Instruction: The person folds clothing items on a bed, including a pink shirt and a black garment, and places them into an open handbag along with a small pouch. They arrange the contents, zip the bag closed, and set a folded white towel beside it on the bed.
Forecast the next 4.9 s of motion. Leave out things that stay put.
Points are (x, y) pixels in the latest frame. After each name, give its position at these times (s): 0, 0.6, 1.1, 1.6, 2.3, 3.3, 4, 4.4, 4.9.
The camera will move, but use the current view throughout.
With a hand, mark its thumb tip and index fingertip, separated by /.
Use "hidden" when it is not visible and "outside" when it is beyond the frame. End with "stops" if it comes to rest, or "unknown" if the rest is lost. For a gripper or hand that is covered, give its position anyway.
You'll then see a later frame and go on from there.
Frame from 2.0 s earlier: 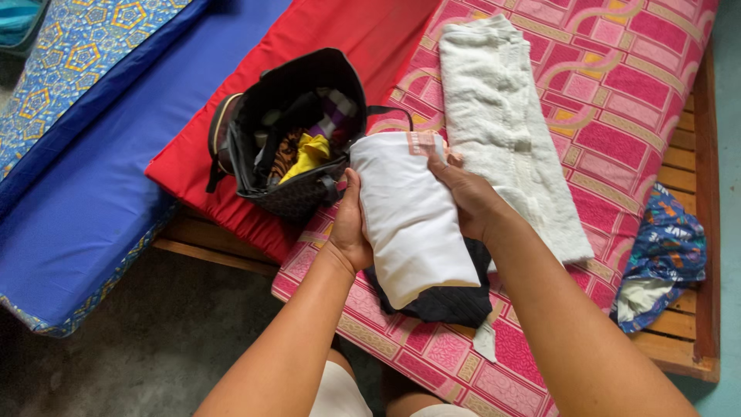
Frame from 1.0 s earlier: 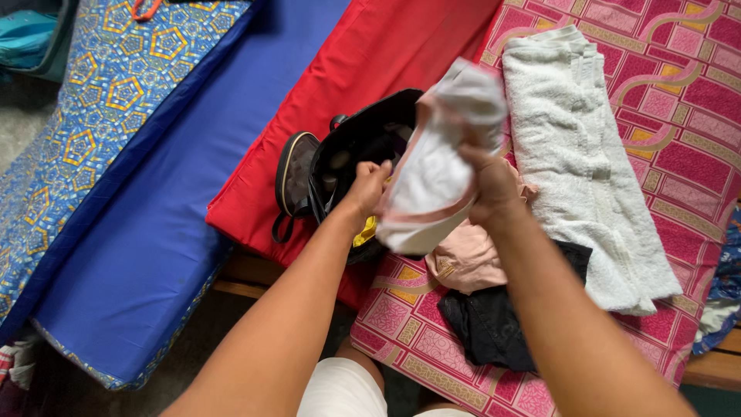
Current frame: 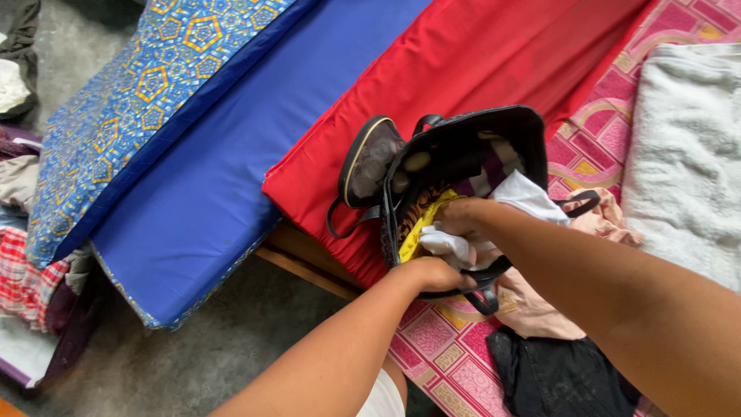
white shirt with pink trim: (500, 215) (481, 221) (509, 218) (486, 221) (486, 223) (473, 233) stops
pink shirt: (558, 290) (558, 290) (558, 290) (558, 290) (558, 290) (543, 256) outside hidden hidden
left hand: (468, 288)/(451, 277) (455, 297)/(448, 296) (450, 287)/(452, 272) (458, 308)/(438, 260) (455, 295)/(452, 294) (445, 270)/(444, 232) (562, 225)/(550, 218) outside outside
right hand: (435, 235)/(432, 230) (422, 255)/(423, 251) (462, 250)/(469, 240) (414, 227)/(422, 231) (418, 214)/(421, 213) (545, 262)/(550, 263) outside outside unknown

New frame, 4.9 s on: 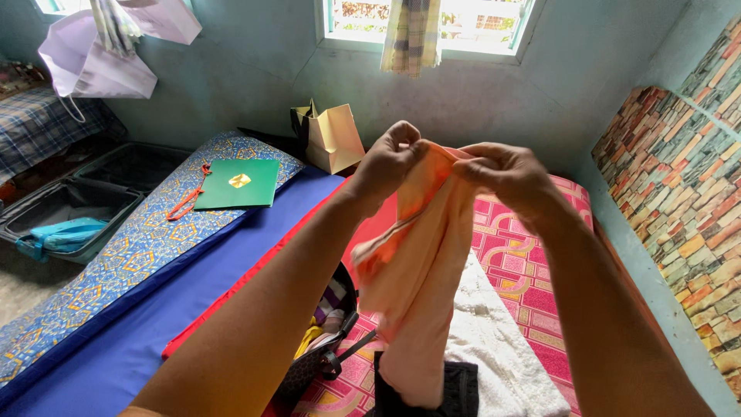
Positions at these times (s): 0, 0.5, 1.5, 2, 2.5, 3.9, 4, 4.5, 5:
pink shirt: (423, 261) (413, 249) (434, 239) (425, 279) (429, 306) (429, 310) (430, 310) (395, 323) (427, 280)
left hand: (424, 143)/(420, 149) (398, 92)/(401, 96) (375, 309)/(373, 301) (425, 225)/(417, 225) (423, 274)/(412, 279) (417, 267)/(435, 271) (417, 266)/(430, 266) (420, 272)/(421, 268) (381, 287)/(377, 286)
right hand: (459, 166)/(452, 159) (411, 305)/(403, 302) (527, 168)/(487, 155) (428, 241)/(424, 240) (454, 255)/(427, 268) (436, 242)/(427, 245) (458, 224)/(447, 232) (441, 294)/(439, 291) (474, 223)/(455, 224)

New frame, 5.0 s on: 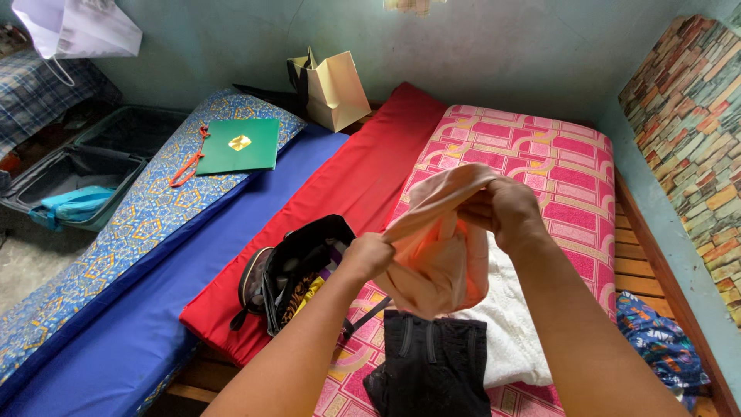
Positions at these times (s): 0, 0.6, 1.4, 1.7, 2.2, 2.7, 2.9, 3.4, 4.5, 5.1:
pink shirt: (438, 243) (400, 257) (440, 282) (413, 267) (425, 237) (431, 287) (450, 269) (420, 276) (457, 271) (439, 292)
left hand: (390, 249)/(386, 248) (410, 174)/(431, 177) (424, 211)/(449, 205) (351, 237)/(364, 242) (310, 170)/(390, 179) (371, 191)/(430, 201) (415, 176)/(488, 193) (346, 167)/(424, 209) (381, 163)/(470, 196) (467, 224)/(506, 247)
right hand: (487, 181)/(467, 183) (421, 240)/(421, 227) (414, 270)/(404, 277) (555, 225)/(548, 230) (631, 149)/(617, 149) (537, 222)/(536, 215) (431, 283)/(414, 277) (456, 238)/(434, 238) (505, 222)/(494, 207) (435, 238)/(432, 237)

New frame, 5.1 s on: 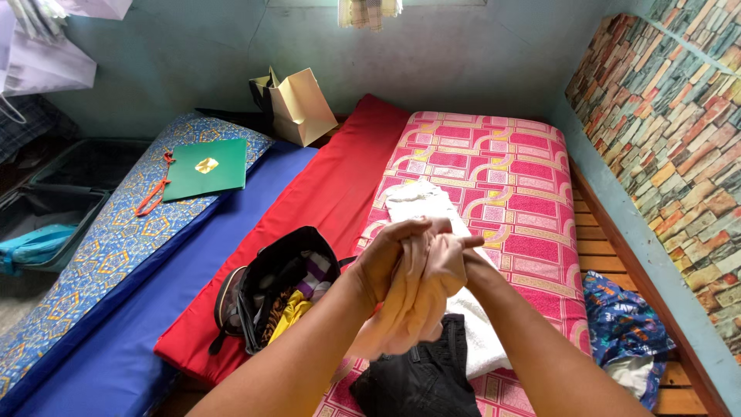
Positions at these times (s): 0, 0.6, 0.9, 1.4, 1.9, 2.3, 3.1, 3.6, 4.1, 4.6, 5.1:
pink shirt: (415, 290) (419, 232) (435, 203) (415, 270) (426, 200) (441, 234) (432, 206) (409, 335) (419, 347) (422, 354) (420, 342)
left hand: (431, 220)/(471, 238) (260, 172)/(324, 178) (280, 172)/(301, 163) (300, 195)/(311, 197) (270, 143)/(288, 141) (284, 197)/(291, 205) (272, 201)/(272, 199) (255, 389)/(255, 386) (322, 304)/(314, 315) (314, 295)/(322, 301) (285, 312)/(301, 319)
right hand: (407, 238)/(404, 238) (591, 182)/(568, 182) (609, 176)/(594, 180) (612, 154)/(598, 159) (649, 95)/(636, 92) (666, 199)/(657, 204) (624, 175)/(628, 188) (546, 391)/(544, 386) (515, 325)/(512, 323) (506, 274)/(497, 281) (524, 302)/(521, 308)

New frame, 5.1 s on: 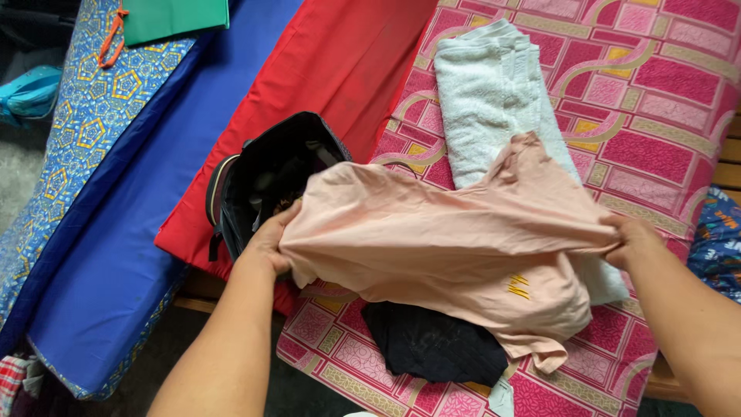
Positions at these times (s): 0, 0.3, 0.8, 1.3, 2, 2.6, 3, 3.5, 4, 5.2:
pink shirt: (449, 246) (452, 262) (456, 266) (491, 234) (496, 212) (484, 258) (468, 275) (479, 284) stops
left hand: (298, 202)/(317, 208) (299, 223)/(310, 220) (286, 248)/(284, 227) (248, 204)/(249, 194) (300, 279)/(305, 270) (331, 328)/(318, 314) (353, 281)/(337, 266) (361, 238)/(350, 240) (357, 254)/(352, 245) (359, 305)/(364, 308)
right hand: (593, 212)/(585, 216) (597, 259)/(582, 252) (609, 233)/(610, 232) (729, 108)/(716, 107) (727, 161)/(717, 152) (675, 267)/(670, 257) (566, 262)/(560, 253) (529, 181)/(524, 153) (565, 188)/(566, 166) (532, 265)/(538, 250)

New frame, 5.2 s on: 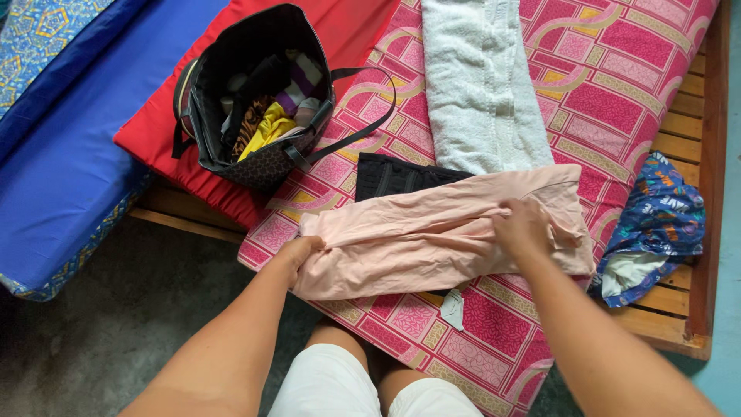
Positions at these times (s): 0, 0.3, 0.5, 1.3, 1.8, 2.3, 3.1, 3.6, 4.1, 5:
pink shirt: (442, 235) (448, 230) (484, 226) (488, 227) (530, 227) (479, 227) (446, 202) (395, 199) (345, 197) (312, 118)
black handbag: (261, 100) (261, 100) (261, 100) (261, 100) (261, 100) (261, 100) (261, 100) (261, 100) (261, 100) (294, 127)
left hand: (324, 245)/(329, 251) (336, 226)/(331, 212) (420, 238)/(413, 217) (414, 239)/(414, 235) (496, 205)/(496, 203) (441, 224)/(422, 212) (495, 202)/(486, 173) (362, 143)/(412, 145) (328, 144)/(356, 149) (305, 98)/(310, 97)
right hand: (492, 217)/(500, 206) (434, 208)/(428, 217) (472, 195)/(435, 209) (462, 229)/(474, 202) (539, 219)/(514, 207) (504, 232)/(480, 223) (519, 175)/(480, 176) (401, 127)/(375, 150) (324, 157)/(329, 172) (324, 88)/(319, 99)

